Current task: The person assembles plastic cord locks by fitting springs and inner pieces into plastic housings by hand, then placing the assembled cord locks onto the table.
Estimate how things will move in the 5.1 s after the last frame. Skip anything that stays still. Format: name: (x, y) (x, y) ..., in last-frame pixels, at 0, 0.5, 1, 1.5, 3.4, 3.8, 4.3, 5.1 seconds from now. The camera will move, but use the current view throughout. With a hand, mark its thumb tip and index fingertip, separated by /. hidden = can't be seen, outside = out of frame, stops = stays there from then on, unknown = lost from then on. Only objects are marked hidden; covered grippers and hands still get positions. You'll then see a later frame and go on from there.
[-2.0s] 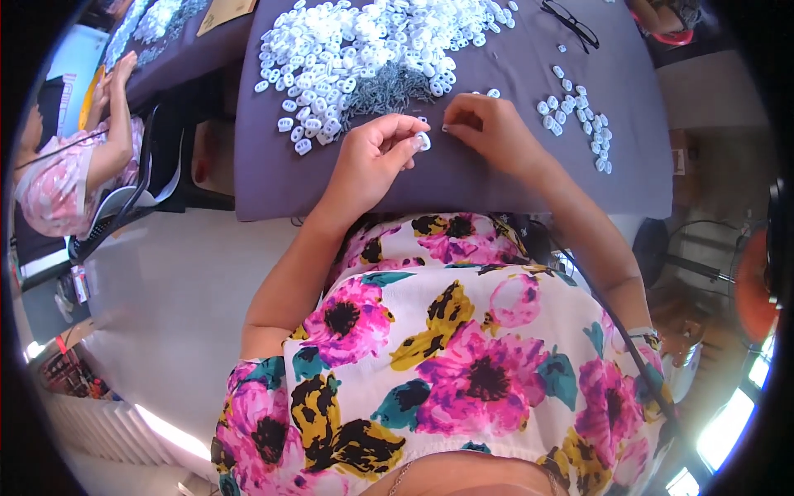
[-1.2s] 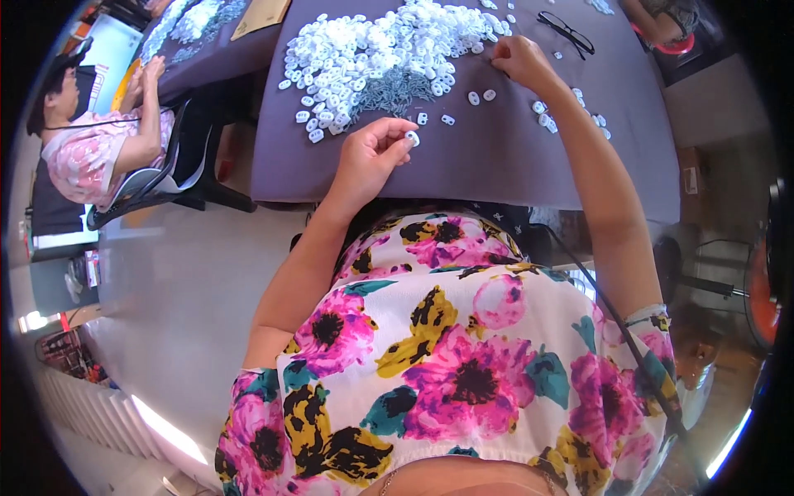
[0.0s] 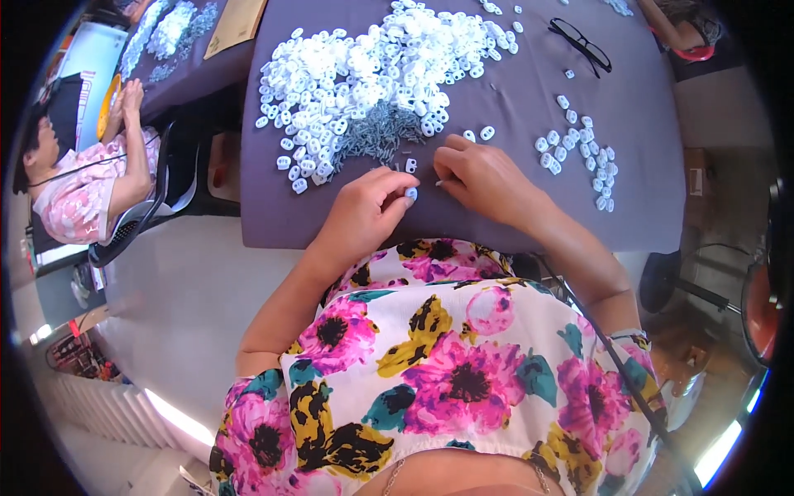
white oval cord lock housing: (411, 195) (466, 199) stops
white oval cord lock housing: (469, 136) (469, 136) (469, 136) hidden hidden hidden hidden (480, 165)
small white cord lock inner piece: (439, 182) (549, 110) (541, 119) (478, 97) (476, 118) (489, 127) (489, 134) (531, 105)
small metal spring: hidden hidden hidden (454, 117) hidden hidden hidden (484, 112)
left hand: (408, 201)/(412, 183) (485, 124)/(493, 112) (474, 109)/(476, 105) (442, 130)/(452, 115) (440, 137)/(448, 106) (450, 154)/(462, 119) (443, 158)/(462, 120) (463, 178)/(472, 162)
right hand: (448, 180)/(453, 169) (531, 128)/(532, 117) (517, 144)/(519, 137) (472, 135)/(465, 120) (467, 160)/(459, 128) (469, 152)/(463, 137) (466, 160)/(462, 151) (498, 121)/(496, 107)

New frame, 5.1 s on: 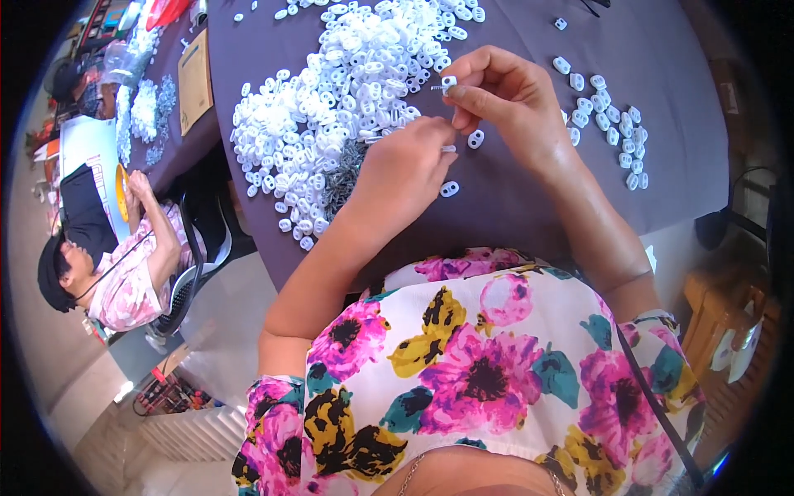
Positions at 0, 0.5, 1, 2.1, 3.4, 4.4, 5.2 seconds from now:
white oval cord lock housing: (448, 149) (420, 138) (410, 133) (407, 127) (409, 131) (416, 136) (401, 131)
small white cord lock inner piece: (449, 82) (439, 104) (442, 104) (436, 114) (429, 121) (426, 129) (431, 122)
small metal spring: (435, 88) (425, 109) (429, 108) (424, 119) (419, 123) hidden hidden
left hand: (449, 158)/(451, 140) (421, 148)/(426, 119) (417, 143)/(417, 112) (404, 127)/(411, 118) (417, 141)/(412, 117) (420, 151)/(414, 119) (409, 144)/(403, 115)
right hand: (455, 93)/(448, 78) (444, 112)/(435, 99) (447, 111)/(439, 99) (443, 119)/(436, 108) (437, 126)/(429, 118) (433, 137)/(427, 130) (435, 130)/(427, 122)

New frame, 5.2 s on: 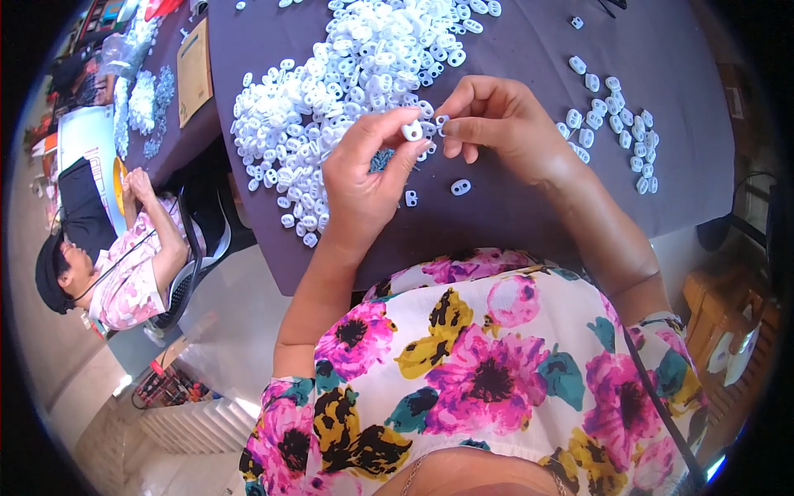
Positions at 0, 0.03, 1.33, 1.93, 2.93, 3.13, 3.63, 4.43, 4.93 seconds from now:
white oval cord lock housing: (412, 130) (406, 129) (412, 128) (417, 127) (431, 150) (451, 192) (476, 187) hidden hidden
left hand: (419, 143)/(415, 113) (415, 140)/(410, 113) (423, 141)/(418, 111) (425, 144)/(417, 111) (425, 157)/(418, 107) (442, 191)/(448, 148) (458, 198)/(464, 160) (388, 150)/(385, 136) (415, 139)/(415, 128)
right hand: (446, 130)/(439, 121) (448, 129)/(440, 119) (441, 126)/(437, 118) (442, 125)/(433, 119) (441, 175)/(422, 147) (450, 213)/(443, 192) (479, 202)/(474, 185) (540, 164)/(535, 153) (465, 136)/(461, 119)

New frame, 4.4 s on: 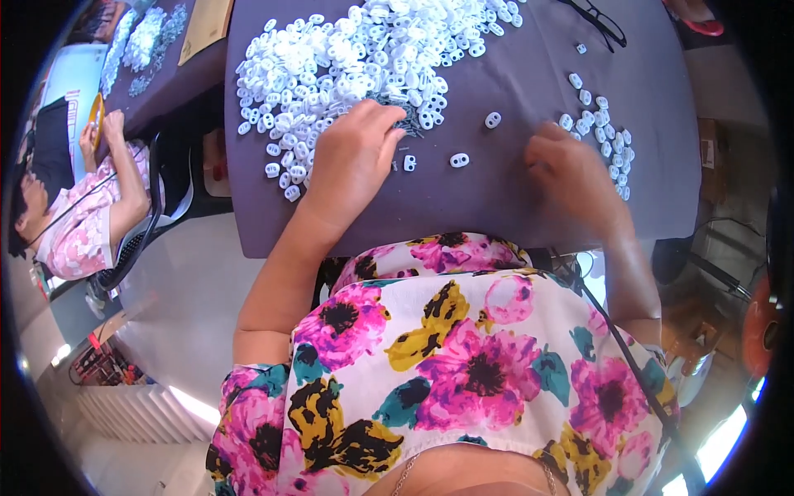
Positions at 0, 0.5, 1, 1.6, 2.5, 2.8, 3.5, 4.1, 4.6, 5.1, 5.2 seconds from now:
white oval cord lock housing: (493, 120) (493, 120) hidden hidden hidden hidden hidden hidden (492, 126) (472, 120) (464, 115)
small white cord lock inner piece: hidden hidden hidden (424, 127) (463, 119) (460, 125) (455, 128) (463, 119) (516, 77) (514, 80) (507, 89)
small metal spring: hidden hidden hidden hidden (453, 131) (450, 131) (454, 127) (456, 124) (503, 77) (500, 82) (494, 92)
left hand: (402, 132)/(403, 117) (428, 128)/(431, 117) (396, 139)/(405, 108) (387, 141)/(393, 120) (441, 133)/(438, 126) (442, 131)/(440, 120) (443, 136)/(447, 118) (448, 126)/(451, 100) (486, 135)/(490, 116) (474, 127)/(468, 118) (467, 126)/(463, 111)
right hand: (538, 174)/(537, 164) (480, 134)/(480, 118) (422, 140)/(420, 121) (437, 130)/(441, 122) (472, 124)/(465, 116) (468, 131)/(461, 120) (462, 138)/(460, 128) (471, 125)/(468, 119) (521, 85)/(517, 76) (517, 90)/(513, 80) (511, 96)/(506, 86)

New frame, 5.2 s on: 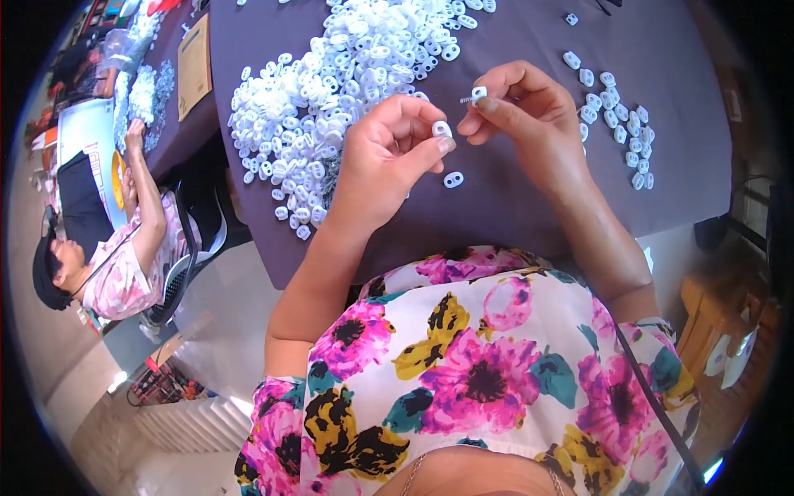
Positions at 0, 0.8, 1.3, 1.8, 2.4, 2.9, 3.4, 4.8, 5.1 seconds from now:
small white cord lock inner piece: (479, 93) (461, 107) (456, 120) (451, 125) (452, 121) (451, 121) (450, 123) (448, 135) (450, 135)
small metal spring: (465, 100) (449, 114) (444, 128) (442, 133) (443, 130) (442, 129) hidden hidden hidden
left hand: (448, 141)/(441, 125) (446, 147)/(439, 124) (432, 150)/(432, 129) (430, 150)/(425, 129) (431, 149)/(429, 122) (430, 148)/(428, 121) (430, 148)/(432, 123) (439, 157)/(439, 125) (435, 151)/(433, 114)
right hand: (485, 101)/(478, 90) (468, 115)/(461, 103) (466, 127)/(459, 113) (460, 134)/(454, 123) (461, 132)/(451, 114) (464, 128)/(450, 114) (462, 130)/(449, 117) (454, 139)/(454, 136) (456, 143)/(446, 126)

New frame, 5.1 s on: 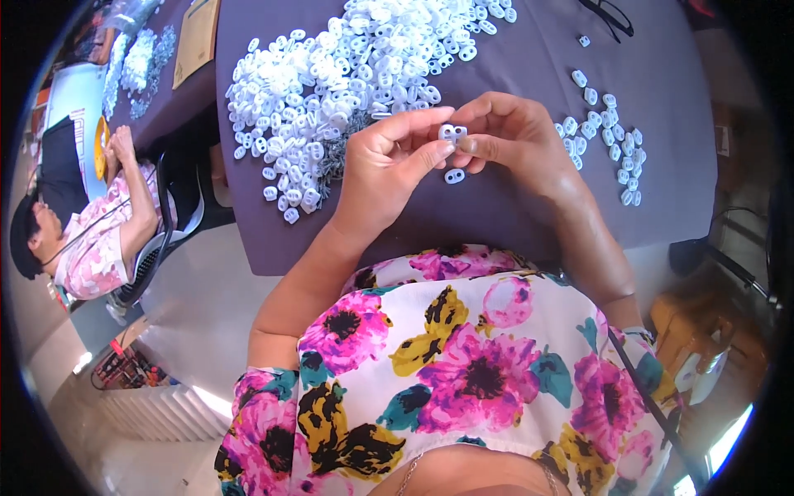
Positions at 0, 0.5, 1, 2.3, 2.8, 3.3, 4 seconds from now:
small white cord lock inner piece: (460, 131) (457, 148) (462, 131) (464, 123) (460, 125) (460, 126) (455, 135)
left hand: (445, 144)/(448, 108) (444, 163)/(446, 115) (434, 147)/(437, 118) (439, 149)/(441, 118) (441, 148)/(443, 119) (442, 152)/(444, 122) (446, 156)/(446, 124)
right hand: (466, 140)/(458, 123) (460, 157)/(449, 135) (466, 131)/(462, 130) (470, 127)/(457, 119) (467, 129)/(459, 118) (466, 131)/(459, 121) (462, 139)/(460, 127)

